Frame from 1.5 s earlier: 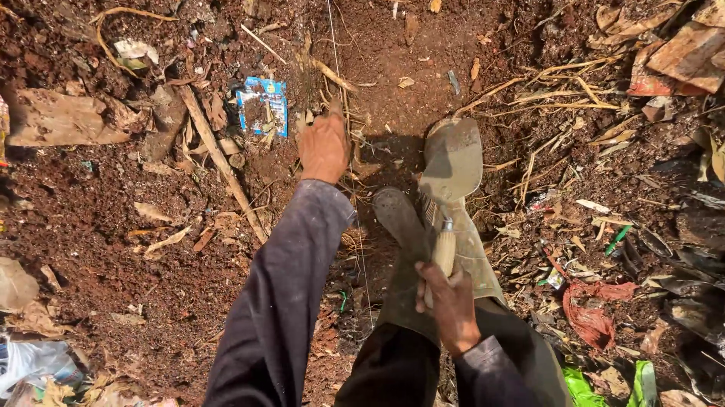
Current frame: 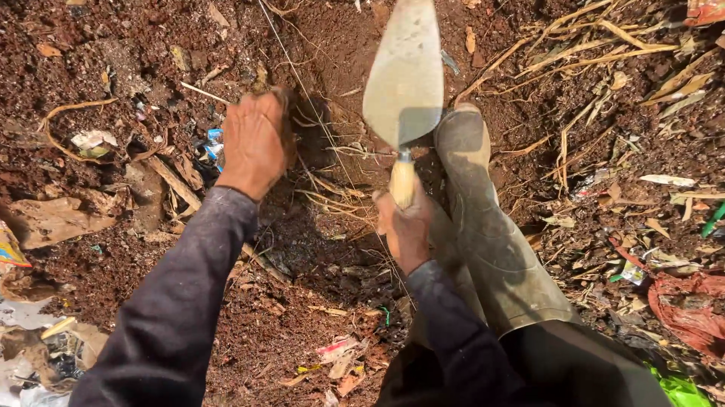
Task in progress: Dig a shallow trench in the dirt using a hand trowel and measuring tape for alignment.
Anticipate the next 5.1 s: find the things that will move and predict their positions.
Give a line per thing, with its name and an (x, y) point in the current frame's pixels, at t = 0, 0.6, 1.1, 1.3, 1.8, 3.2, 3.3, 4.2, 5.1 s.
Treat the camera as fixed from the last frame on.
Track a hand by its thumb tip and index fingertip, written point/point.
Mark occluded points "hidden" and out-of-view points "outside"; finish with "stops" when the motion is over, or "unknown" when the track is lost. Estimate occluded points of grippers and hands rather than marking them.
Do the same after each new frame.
steel hand trowel with wooden handle: (404, 107) (518, 82) (347, 113) (514, 87) (573, 97) (460, 128) (443, 137) (371, 79) (421, 234)
left hand: (280, 129)/(280, 89) (173, 81)/(164, 86) (284, 135)/(294, 93) (283, 136)/(281, 76) (257, 109)/(260, 83) (269, 224)/(265, 212) (285, 182)/(281, 150) (326, 207)/(314, 178) (353, 276)/(352, 272)
right hand: (382, 194)/(396, 175) (403, 165)/(416, 156) (363, 198)/(376, 178) (393, 159)/(405, 153) (414, 149)/(422, 147) (423, 208)/(437, 202) (419, 214)/(431, 208) (397, 175)/(412, 148) (436, 248)/(449, 242)

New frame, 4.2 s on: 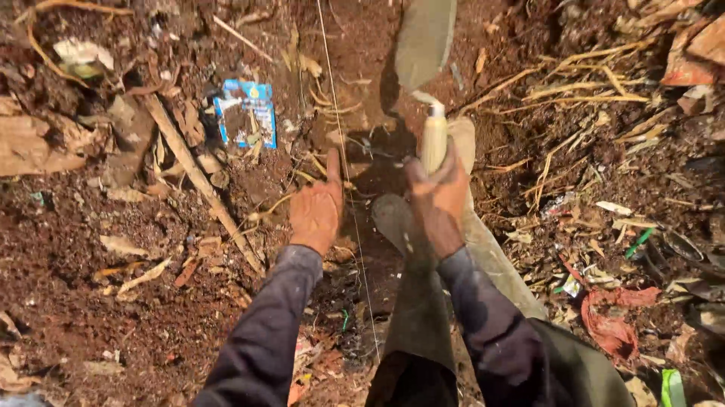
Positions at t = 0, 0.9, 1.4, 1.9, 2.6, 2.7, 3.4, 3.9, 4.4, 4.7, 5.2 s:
steel hand trowel with wooden handle: (426, 70) (401, 233) (409, 229) (408, 231) (449, 144) (445, 182) (383, 281) (368, 161) (455, 155) (371, 213) (378, 258)
left hand: (331, 187)/(325, 154) (333, 263)/(331, 259) (401, 393)/(388, 355) (389, 314)/(380, 293) (299, 223)/(307, 212) (298, 232)/(308, 211) (308, 217)/(313, 203) (322, 234)/(325, 207) (324, 235)/(323, 217) (341, 250)/(336, 246) (342, 273)/(330, 249)
right hand: (428, 167)/(443, 145) (413, 249)/(425, 246) (428, 240)/(431, 241) (442, 267)/(459, 261) (408, 254)/(432, 239) (397, 269)/(413, 251) (386, 304)/(398, 295) (384, 261)/(397, 250) (372, 265)/(392, 244) (384, 281)/(392, 268) (396, 314)/(408, 294)

